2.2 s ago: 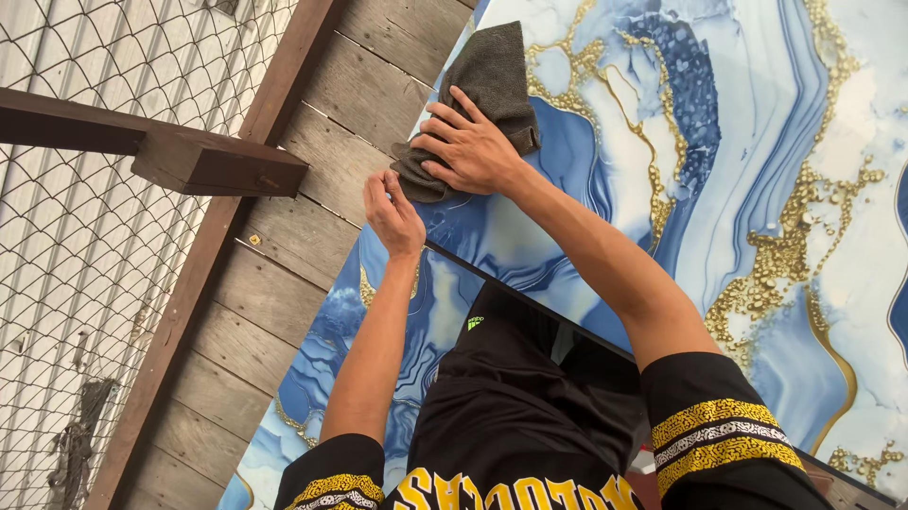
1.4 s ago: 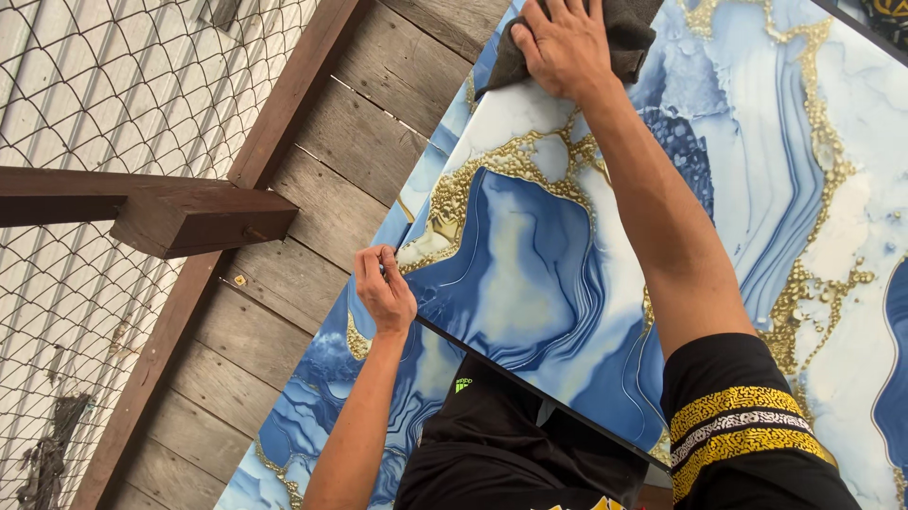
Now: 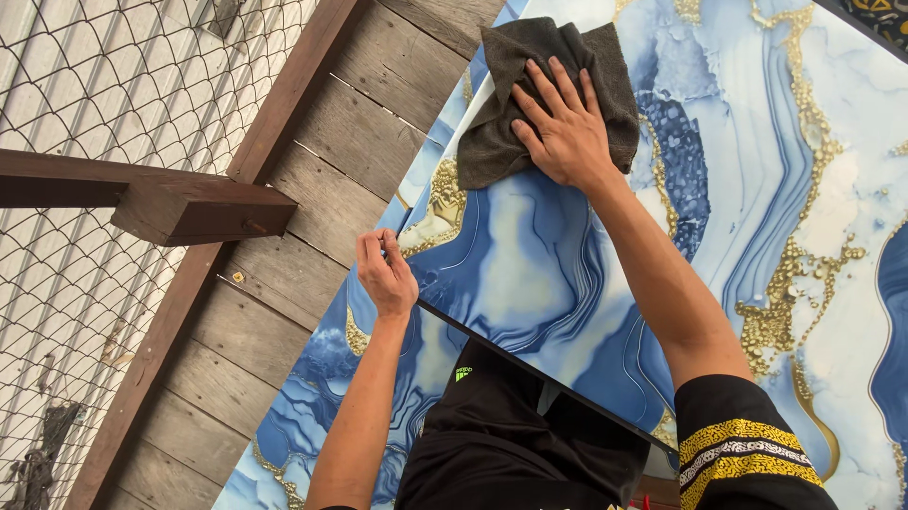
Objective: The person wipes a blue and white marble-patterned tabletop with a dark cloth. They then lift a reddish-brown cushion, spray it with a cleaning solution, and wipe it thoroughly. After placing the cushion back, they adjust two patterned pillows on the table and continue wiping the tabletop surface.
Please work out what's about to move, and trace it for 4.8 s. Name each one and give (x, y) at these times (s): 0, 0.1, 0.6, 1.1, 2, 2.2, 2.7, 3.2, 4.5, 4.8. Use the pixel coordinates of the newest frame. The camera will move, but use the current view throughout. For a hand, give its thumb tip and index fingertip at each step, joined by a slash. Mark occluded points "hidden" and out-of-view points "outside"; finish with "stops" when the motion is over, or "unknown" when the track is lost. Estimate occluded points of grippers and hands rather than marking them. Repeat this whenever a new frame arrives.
dark gray cloth: (550, 99) (548, 91) (594, 14) outside (855, 411) (873, 465) (642, 398) outside outside (765, 381)
left hand: (390, 231)/(390, 236) (396, 231)/(394, 235) (478, 96)/(477, 85) (503, 63)/(504, 53) (568, 286)/(563, 283) (532, 301)/(529, 299) (555, 352)/(547, 346) (635, 399)/(631, 390) (702, 400)/(709, 391) (722, 374)/(736, 361)
right hand: (514, 126)/(512, 87) (516, 119)/(512, 76) (558, 33)/outside outside (829, 409)/(871, 391) (840, 432)/(889, 432) (600, 414)/(610, 383) outside (903, 474)/outside (688, 400)/(712, 373)

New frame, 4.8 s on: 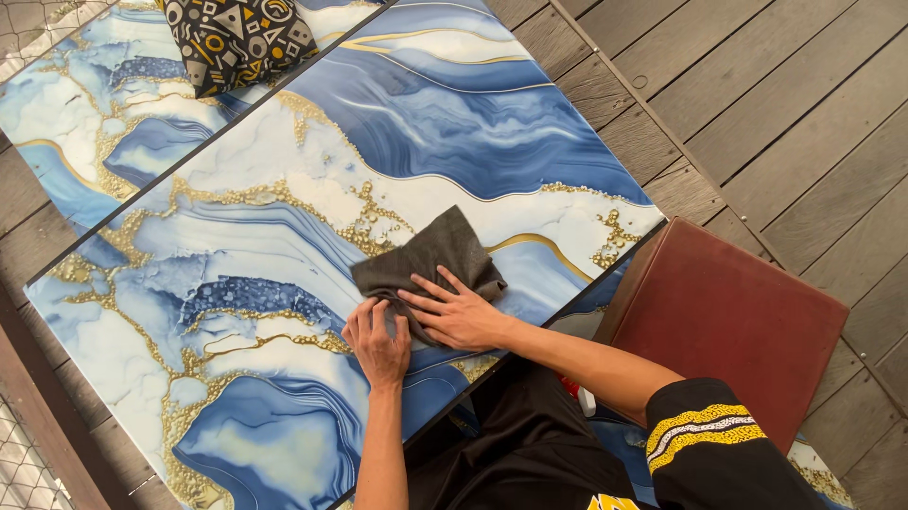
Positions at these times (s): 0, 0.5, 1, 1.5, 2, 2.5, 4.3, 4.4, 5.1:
dark gray cloth: (428, 269) (544, 162) (359, 236) (538, 234) (557, 268) (575, 218) hidden hidden (591, 221)
left hand: (394, 312)/(383, 301) (390, 310)/(386, 307) (365, 327)/(350, 317) (371, 324)/(367, 326) (484, 332)/(480, 323) (519, 336)/(515, 314) (494, 263)/(476, 240) stops
right hand: (426, 332)/(408, 307) (521, 185)/(517, 151) (348, 295)/(322, 274) (519, 259)/(514, 227) (527, 305)/(531, 275) (542, 231)/(550, 195) unknown

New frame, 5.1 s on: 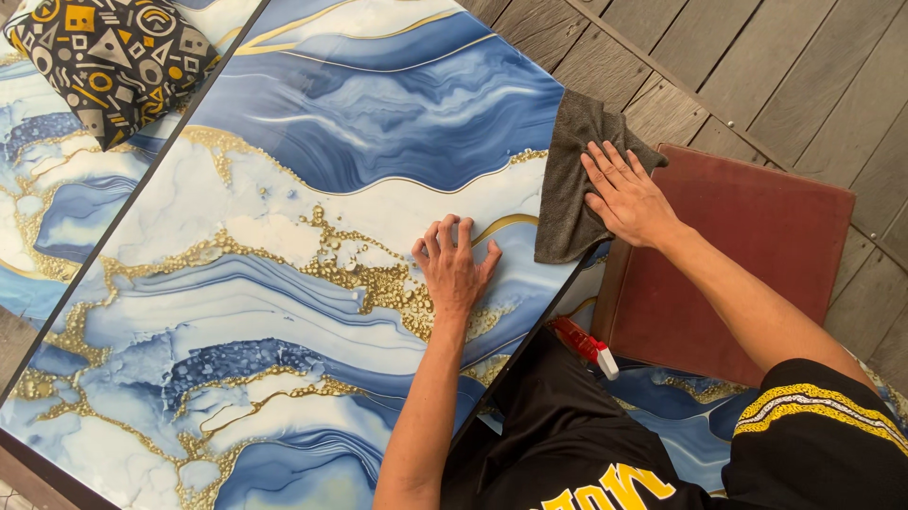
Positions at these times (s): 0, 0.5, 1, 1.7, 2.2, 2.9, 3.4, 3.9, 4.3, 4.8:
dark gray cloth: (589, 173) (525, 119) (574, 150) (509, 243) (528, 253) (531, 228) (503, 216) stops
left hand: (492, 241)/(468, 223) (489, 242)/(465, 226) (487, 244)/(465, 227) (484, 244)/(471, 240) (533, 298)/(516, 273) (515, 234)/(499, 230) (672, 309)/(675, 303) (696, 357)/(697, 337) (661, 360)/(716, 306) (663, 272)/(604, 243)
right hand: (587, 197)/(583, 153) (516, 120)/(517, 71) (562, 155)/(558, 109) (480, 292)/(466, 257) (656, 257)/(647, 253) (645, 279)/(634, 276) (708, 327)/(693, 342) (726, 349)/(701, 359) (775, 334)/(755, 348) (754, 345)/(744, 346)

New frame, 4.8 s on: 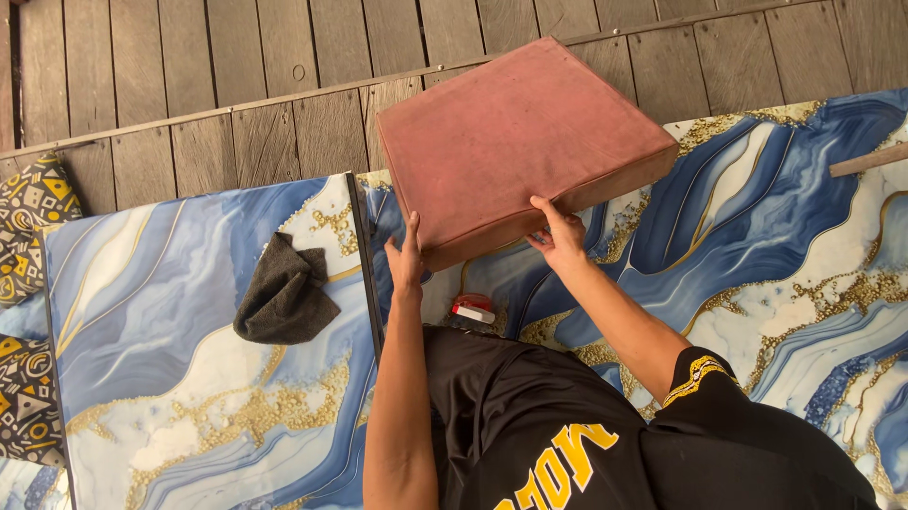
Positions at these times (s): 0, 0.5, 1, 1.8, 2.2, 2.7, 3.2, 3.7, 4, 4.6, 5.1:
reddish-brown square cushion: (522, 146) (488, 107) (290, 143) outside outside outside outside outside stops
orange spray bottle with white trigger head: (472, 310) (472, 310) (472, 310) (472, 310) (472, 310) (472, 310) (472, 310) (472, 310) (472, 310) (488, 300) (463, 284)
left hand: (425, 217)/(395, 229) (415, 238)/(379, 215) (260, 308)/(255, 286) outside outside outside outside (286, 454)/(241, 470) (351, 360)/(328, 348) (483, 317)/(483, 298) (454, 292)/(451, 276)
right hand: (534, 201)/(548, 203) (526, 193)/(526, 189) (405, 209)/(386, 175) (235, 382)/(220, 386) (207, 385)/(201, 398) (168, 444)/(146, 437) (198, 452)/(168, 422) (254, 442)/(213, 445) (322, 334)/(306, 339) (489, 316)/(480, 298) (481, 295)/(441, 266)

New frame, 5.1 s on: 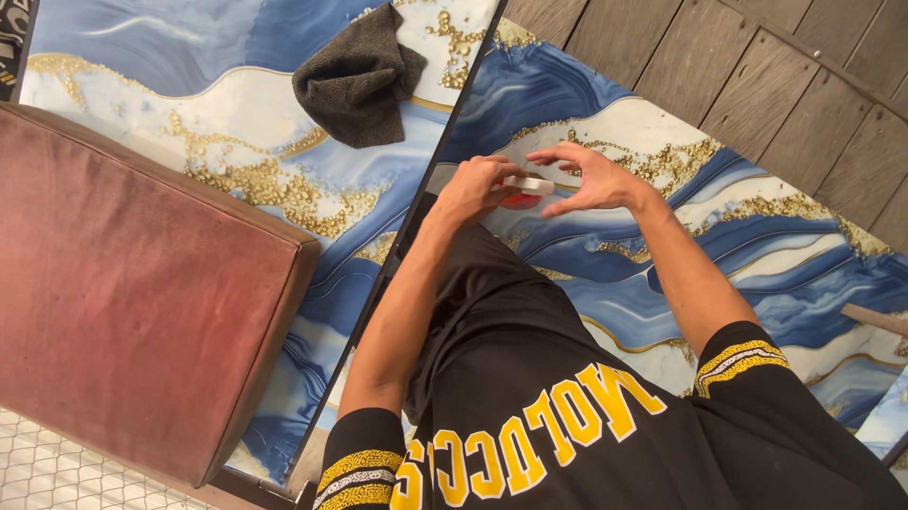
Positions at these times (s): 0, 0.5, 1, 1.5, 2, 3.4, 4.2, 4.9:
orange spray bottle with white trigger head: (524, 191) (349, 217) (193, 318) (263, 267) (331, 278) (189, 142) (192, 178) (335, 179)
left hand: (517, 195)/(525, 177) (259, 235)/(249, 208) (151, 400)/(165, 385) (182, 388)/(192, 382) (205, 371)/(204, 373) (201, 428)/(201, 424) (196, 432)/(200, 422) (169, 360)/(171, 357)
right hand: (543, 215)/(525, 161) (329, 251)/(279, 228) (170, 344)/(115, 336) (234, 284)/(203, 266) (312, 305)/(274, 290) (135, 150)/(110, 140) (163, 214)/(107, 204) (303, 213)/(264, 213)

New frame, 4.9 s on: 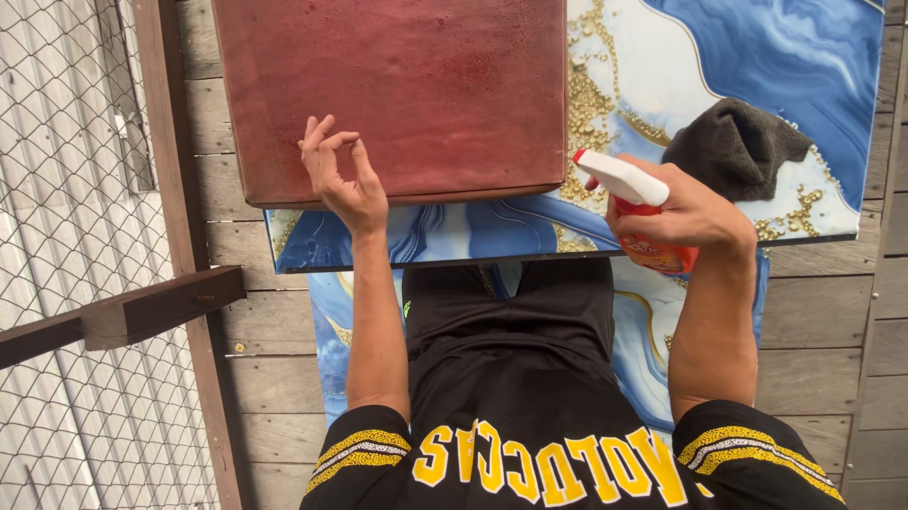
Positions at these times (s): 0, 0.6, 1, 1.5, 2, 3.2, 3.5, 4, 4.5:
dark gray cloth: (735, 149) (735, 149) (735, 149) (735, 149) (735, 149) (661, 189) (608, 189) (479, 158) (516, 74)
orange spray bottle with white trigger head: (641, 220) (596, 211) (577, 189) (557, 175) (620, 129) (853, 124) (836, 132) stops
left hand: (354, 140)/(357, 139) (411, 142)/(413, 141) (353, 147)/(353, 143) (274, 179)/(248, 169) (365, 162)/(354, 143) (678, 202)/(660, 169) (603, 202)/(621, 154) (447, 160)/(443, 138) (292, 169)/(270, 162)
right hand: (617, 224)/(589, 181) (567, 232)/(540, 190) (526, 208)/(496, 167) (495, 191)/(465, 143) (574, 123)/(575, 73) outside (769, 165)/(790, 145) (519, 141)/(509, 115) (466, 113)/(461, 69)

